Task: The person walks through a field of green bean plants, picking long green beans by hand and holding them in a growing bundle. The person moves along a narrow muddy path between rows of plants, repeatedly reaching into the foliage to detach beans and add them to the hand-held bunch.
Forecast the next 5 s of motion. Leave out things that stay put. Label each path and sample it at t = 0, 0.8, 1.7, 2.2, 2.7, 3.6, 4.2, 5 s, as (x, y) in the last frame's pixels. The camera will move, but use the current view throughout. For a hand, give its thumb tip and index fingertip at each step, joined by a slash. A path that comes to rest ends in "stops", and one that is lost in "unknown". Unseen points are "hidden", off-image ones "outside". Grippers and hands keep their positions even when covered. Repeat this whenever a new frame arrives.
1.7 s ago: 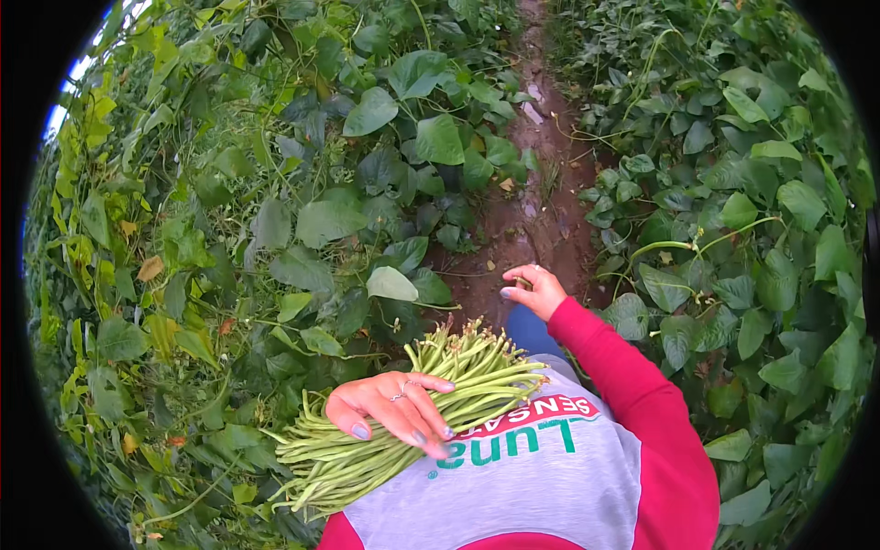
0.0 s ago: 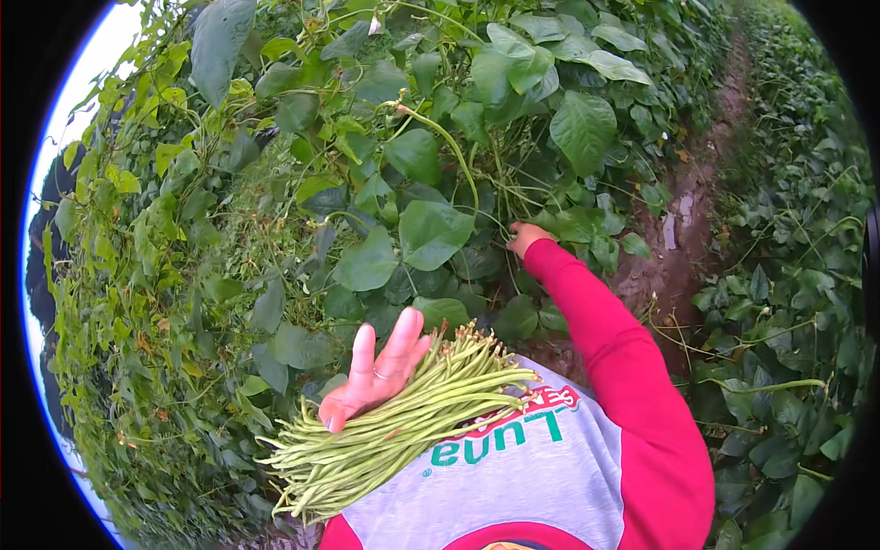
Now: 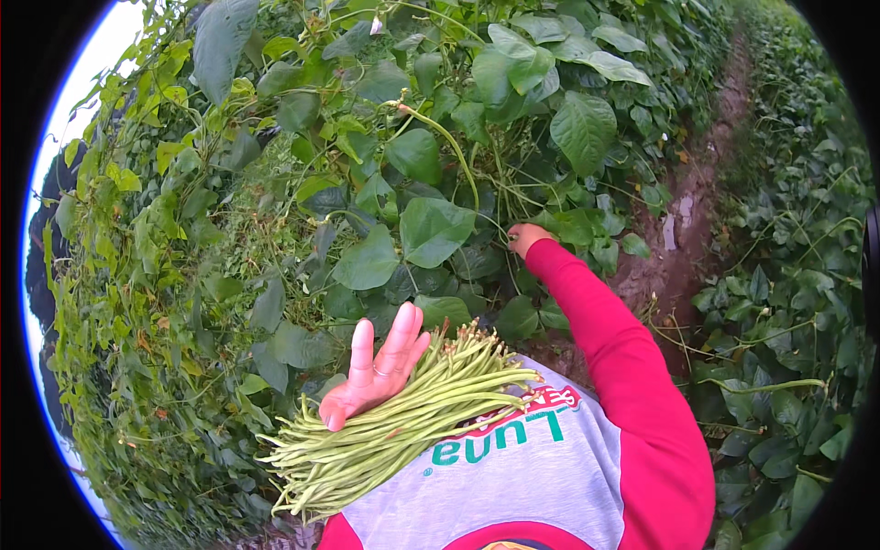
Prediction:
large bundle of long green beans: (399, 419) (400, 423) (409, 377) (394, 387) (392, 397) (390, 393) (391, 392) (394, 408)
handful of long green beans: hidden hidden (608, 182) (568, 212) (505, 205) (521, 195) (510, 195) (511, 184)
left hand: (332, 428)/(369, 318) (313, 426)/(354, 311) (327, 378)/(381, 283) (325, 402)/(359, 300) (330, 416)/(364, 314) (332, 399)/(359, 291) (337, 395)/(366, 288) (340, 412)/(371, 303)
right hand: (508, 246)/(512, 229) (479, 268)/(476, 277) (693, 173)/(667, 182) (523, 158)/(516, 153) (493, 134)/(493, 138) (500, 124)/(500, 128) (501, 124)/(503, 125) (545, 107)/(538, 109)

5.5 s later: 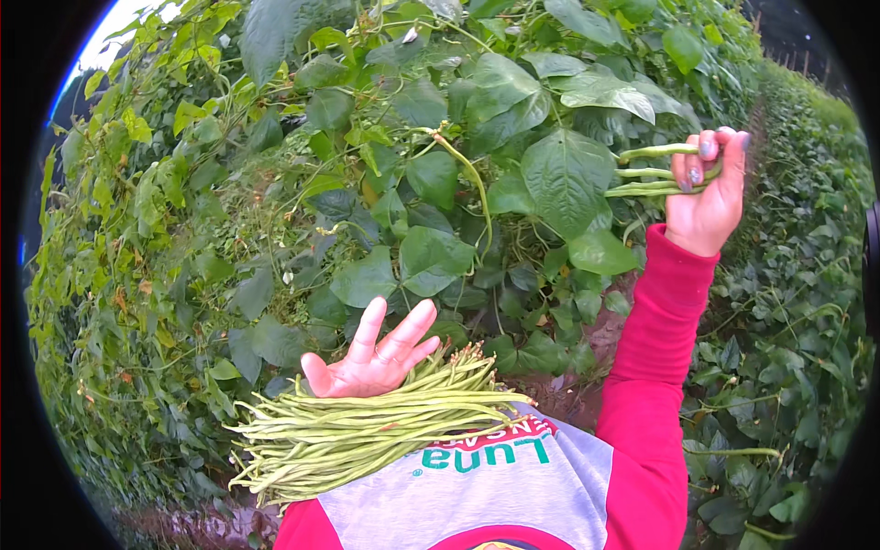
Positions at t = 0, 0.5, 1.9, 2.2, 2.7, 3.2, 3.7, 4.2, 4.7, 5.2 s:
large bundle of long green beans: (378, 426) (418, 428) (474, 427) (471, 406) (513, 379) (545, 370) (582, 369) (645, 301) (638, 267) (641, 234)
handful of long green beans: (641, 176) (731, 311) (413, 419) hidden hidden hidden hidden hidden hidden hidden
long green bean: hidden hidden hidden hidden hidden hidden (646, 420) (672, 371) (648, 348) (632, 333)
left hand: (304, 355)/(385, 296) (355, 316)/(463, 296) (423, 403)/(429, 445) (428, 381)/(434, 426) (493, 359)/(487, 399) (517, 346)/(527, 400) (560, 344)/(561, 400) (633, 276)/(634, 322) (627, 245)/(635, 277) (633, 216)/(644, 246)
right hand: (744, 143)/(722, 136) (843, 250)/(830, 240) (651, 452)/(649, 443) (638, 418)/(638, 410) (643, 382)/(636, 384) (669, 392)/(674, 385) (711, 410)/(708, 405) (720, 374)/(714, 371) (650, 284)/(653, 286) (642, 298)/(643, 303)

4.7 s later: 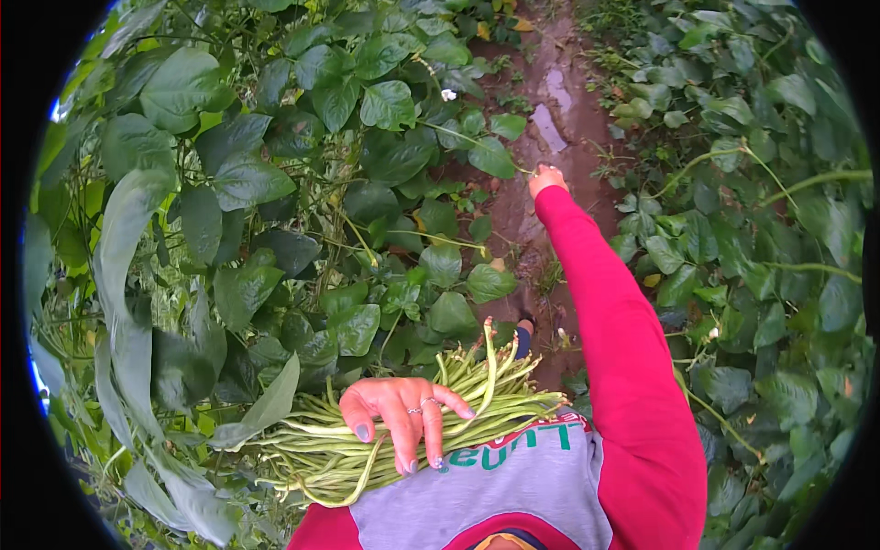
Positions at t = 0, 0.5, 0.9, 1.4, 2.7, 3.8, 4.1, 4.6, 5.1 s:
large bundle of long green beans: (410, 426) (374, 376) (370, 403) (386, 450) outside outside outside outside outside
long green bean: (569, 302) (546, 254) (524, 230) (461, 167) hidden hidden hidden hidden hidden
left hand: (362, 435)/(407, 468) (331, 386)/(384, 425) (265, 423)/(297, 275) (249, 459)/(247, 323) outside outside outside outside outside
right hand: (528, 176)/(536, 169) (531, 199)/(537, 198) (516, 182)/(506, 181) (466, 89)/(453, 101) outside outside outside outside outside

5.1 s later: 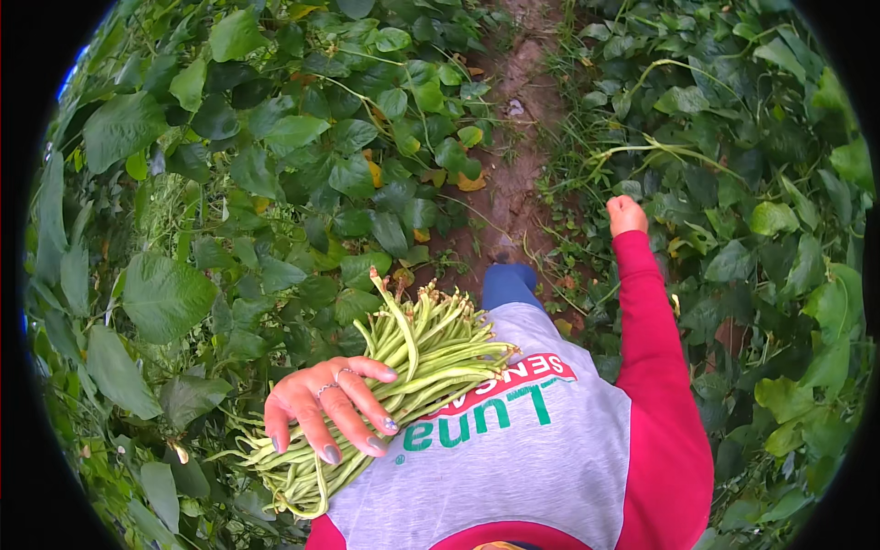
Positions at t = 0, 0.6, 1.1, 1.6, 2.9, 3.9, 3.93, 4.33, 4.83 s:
large bundle of long green beans: (377, 399) (334, 381) (323, 379) (343, 389) (334, 492) (349, 447) (349, 439) (370, 334) (425, 223)
long green bean: (602, 296) hidden hidden (377, 133) hidden (393, 278) (408, 262) (240, 254) hidden
left hand: (276, 440)/(335, 463) (267, 465)/(306, 455) (296, 479)/(248, 412) (321, 479)/(312, 459) (342, 508)/(380, 482) (296, 517)/(299, 512) (288, 508)/(292, 503) (269, 309)/(312, 257) (314, 243)/(360, 291)
right hand: (610, 197)/(611, 206) (416, 91)/(424, 80) (377, 73)/(370, 72) (342, 79)/(344, 86) (291, 243)/(296, 243) (322, 213)/(325, 218) (350, 174)/(350, 178) (405, 478)/(397, 450) (480, 125)/(466, 127)

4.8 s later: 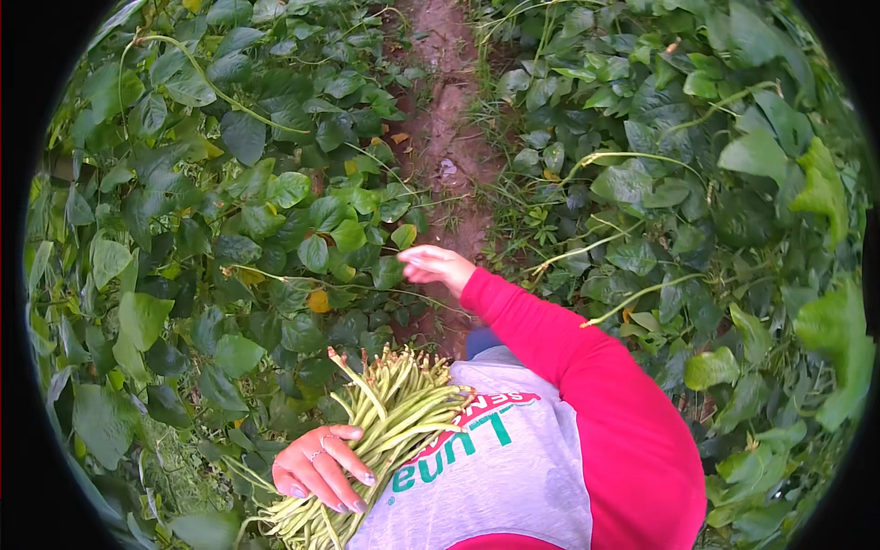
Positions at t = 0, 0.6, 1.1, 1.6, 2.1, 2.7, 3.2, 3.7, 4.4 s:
large bundle of long green beans: (374, 443) (366, 401) (333, 366) (324, 283) (330, 150) (328, 78) (312, 93) (332, 28) outside
few long green beans: hidden hidden hidden hidden hidden (547, 61) (549, 71) (591, 16) (577, 34)
left hand: (302, 485)/(345, 507) (281, 434)/(319, 455) (266, 392)/(298, 409) (256, 300)/(286, 325) (276, 146)/(289, 179) (273, 73)/(284, 102) (251, 99)/(269, 126) (265, 63)/(302, 1) (297, 14)/outside
right hand: (413, 262)/(401, 259) (509, 296)/(511, 297) (477, 193)/(472, 198) (506, 112)/(500, 118) (594, 46)/(607, 44) (578, 25)/(579, 23) (598, 16)/(601, 10) (618, 5)/outside (650, 9)/(641, 11)

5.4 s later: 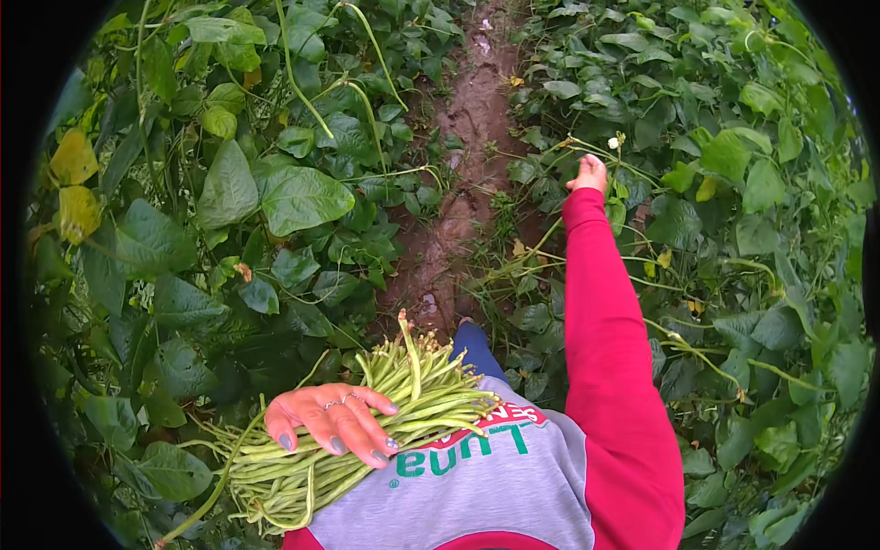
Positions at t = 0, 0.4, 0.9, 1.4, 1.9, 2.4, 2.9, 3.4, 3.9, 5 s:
large bundle of long green beans: (357, 432) (355, 376) (347, 369) (342, 356) (344, 359) (342, 383) (357, 378) (371, 324) (398, 233) (454, 171)
few long green beans: (533, 250) (559, 238) (553, 219) (571, 215) (566, 224) (566, 224) (567, 219) (452, 181) (385, 133) hidden
left hand: (288, 444)/(339, 456) (284, 390)/(324, 390) (278, 379)/(320, 383) (268, 369)/(308, 367) (263, 368)/(298, 366) (264, 388)/(300, 393) (271, 380)/(319, 387) (302, 313)/(352, 305) (359, 212)/(382, 218) (406, 142)/(434, 178)
right hand: (579, 159)/(584, 154) (603, 190)/(615, 184) (618, 161)/(619, 157) (627, 164)/(625, 164) (626, 170)/(624, 165) (625, 166)/(626, 160) (632, 171)/(626, 171) (460, 161)/(458, 164) (543, 182)/(534, 196) (573, 175)/(581, 177)

